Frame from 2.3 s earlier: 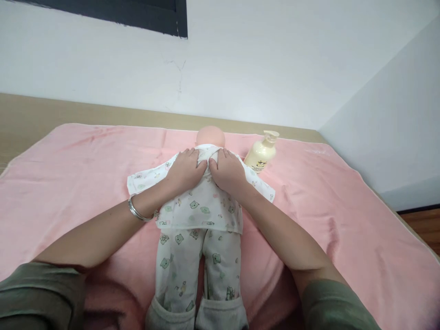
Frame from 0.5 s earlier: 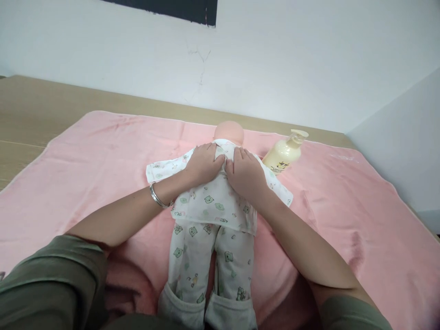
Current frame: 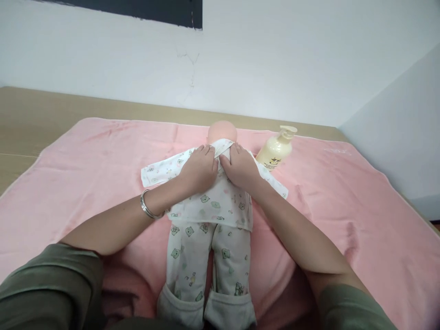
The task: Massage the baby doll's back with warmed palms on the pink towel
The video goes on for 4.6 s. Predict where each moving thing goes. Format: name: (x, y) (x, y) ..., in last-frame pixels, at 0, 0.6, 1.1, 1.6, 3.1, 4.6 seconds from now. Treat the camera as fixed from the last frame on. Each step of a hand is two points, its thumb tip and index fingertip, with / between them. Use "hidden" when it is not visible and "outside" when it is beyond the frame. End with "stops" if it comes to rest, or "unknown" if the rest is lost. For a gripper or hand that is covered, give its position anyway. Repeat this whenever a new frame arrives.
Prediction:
left hand: (216, 158)/(216, 155) (215, 160)/(216, 160) (217, 160)/(218, 158) (215, 152)/(215, 157) stops
right hand: (223, 154)/(227, 149) (222, 155)/(229, 149) (224, 152)/(230, 150) (218, 164)/(225, 149) (219, 158)/(216, 139) (214, 167)/(210, 151)

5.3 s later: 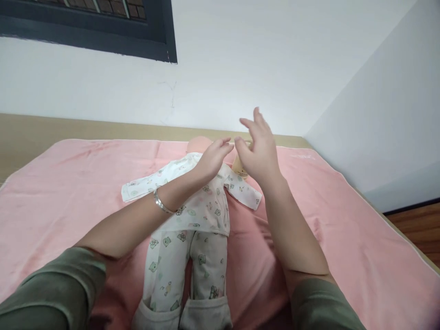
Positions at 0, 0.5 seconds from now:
left hand: (231, 143)/(233, 136) (229, 125)/(242, 130)
right hand: (239, 138)/(236, 120) (238, 134)/(236, 138)

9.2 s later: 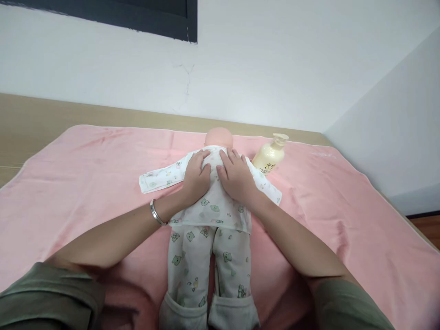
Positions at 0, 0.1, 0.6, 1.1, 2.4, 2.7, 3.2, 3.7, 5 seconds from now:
left hand: (208, 164)/(211, 152) (207, 163)/(212, 153) (210, 164)/(213, 152) (212, 163)/(211, 150) (210, 163)/(213, 161) (212, 166)/(213, 161) (209, 162)/(210, 162) (207, 159)/(210, 164) (209, 163)/(214, 151)
right hand: (218, 167)/(219, 151) (213, 175)/(213, 157) (218, 167)/(218, 152) (223, 159)/(221, 147) (217, 171)/(219, 157) (220, 165)/(221, 153) (218, 169)/(219, 155) (215, 174)/(218, 156) (223, 164)/(216, 150)

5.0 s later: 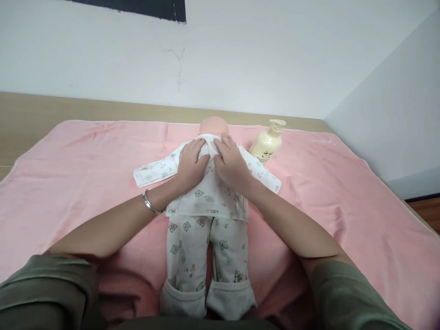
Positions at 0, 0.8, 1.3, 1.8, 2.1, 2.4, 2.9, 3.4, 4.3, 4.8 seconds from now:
left hand: (205, 154)/(209, 142) (205, 151)/(207, 142) (202, 146)/(205, 146) (206, 150)/(206, 152) (212, 158)/(212, 150) (203, 145)/(204, 155) (203, 147)/(206, 154) (208, 154)/(209, 145) stops
right hand: (219, 155)/(211, 140) (218, 156)/(211, 142) (213, 159)/(216, 144) (215, 154)/(221, 146) (219, 150)/(221, 144) (207, 166)/(208, 147) (206, 168)/(207, 148) (215, 154)/(215, 141) stops

